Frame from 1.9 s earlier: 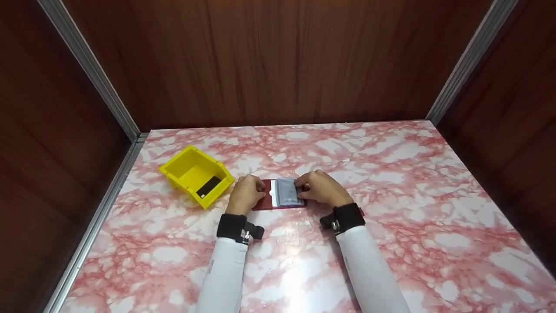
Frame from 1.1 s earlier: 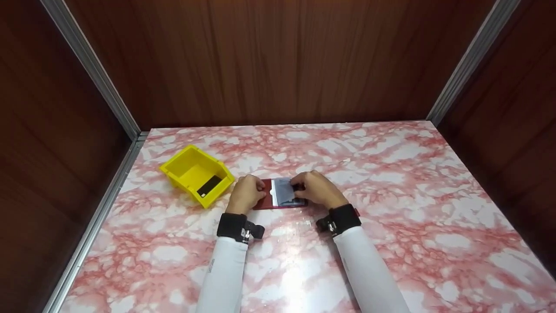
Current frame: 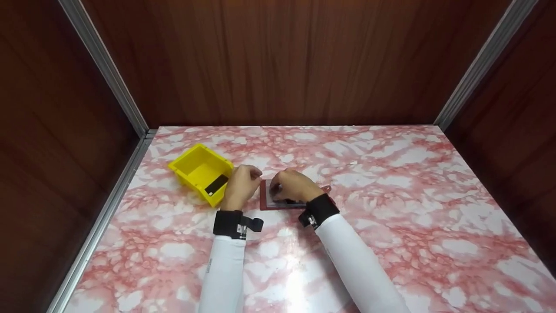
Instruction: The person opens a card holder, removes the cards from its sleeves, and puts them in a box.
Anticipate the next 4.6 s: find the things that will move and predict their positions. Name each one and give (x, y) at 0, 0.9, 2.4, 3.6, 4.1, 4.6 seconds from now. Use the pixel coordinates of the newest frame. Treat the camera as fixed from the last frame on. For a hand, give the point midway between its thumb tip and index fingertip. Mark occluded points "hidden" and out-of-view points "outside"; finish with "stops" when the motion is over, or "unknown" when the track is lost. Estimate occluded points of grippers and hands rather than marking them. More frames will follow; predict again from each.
left hand: (266, 173) (270, 176) (290, 187) stops
right hand: (278, 191) (287, 184) (306, 192) stops

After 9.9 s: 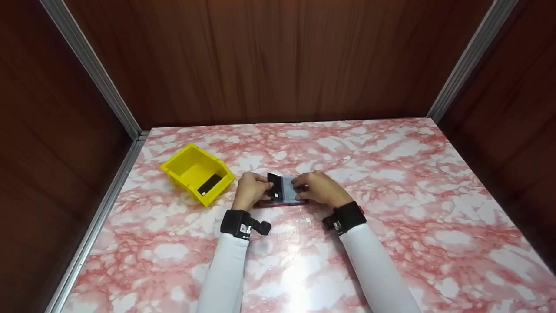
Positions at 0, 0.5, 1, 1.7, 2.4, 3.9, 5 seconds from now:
black card with chip: (275, 187) (271, 185) (270, 183) (240, 174) (209, 161) (211, 176) (205, 181)
left hand: (276, 181) (271, 179) (270, 176) (241, 164) (210, 155) (203, 168) (260, 170)

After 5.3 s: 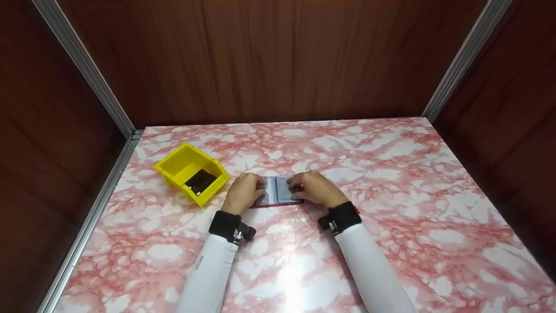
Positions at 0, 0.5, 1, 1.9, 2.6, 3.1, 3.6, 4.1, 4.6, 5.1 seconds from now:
left hand: (269, 186) (271, 188) (271, 188) (271, 188) (269, 188) (260, 176) (257, 174) (265, 177) (279, 184) (278, 186)
right hand: (293, 189) (294, 189) (299, 186) (293, 188) (291, 179) (286, 180) (270, 191) (291, 178) (297, 188) (297, 188)

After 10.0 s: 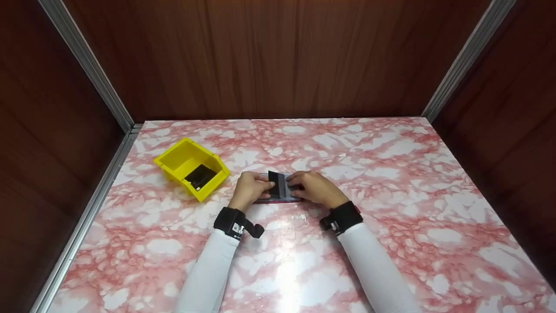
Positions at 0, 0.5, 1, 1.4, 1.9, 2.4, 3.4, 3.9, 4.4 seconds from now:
plain black card: (277, 185) (271, 183) (267, 177) (263, 174) (244, 165) (209, 154) (207, 171) stops
left hand: (277, 180) (271, 177) (266, 172) (262, 168) (245, 159) (209, 147) (197, 162) (194, 162) (191, 165)

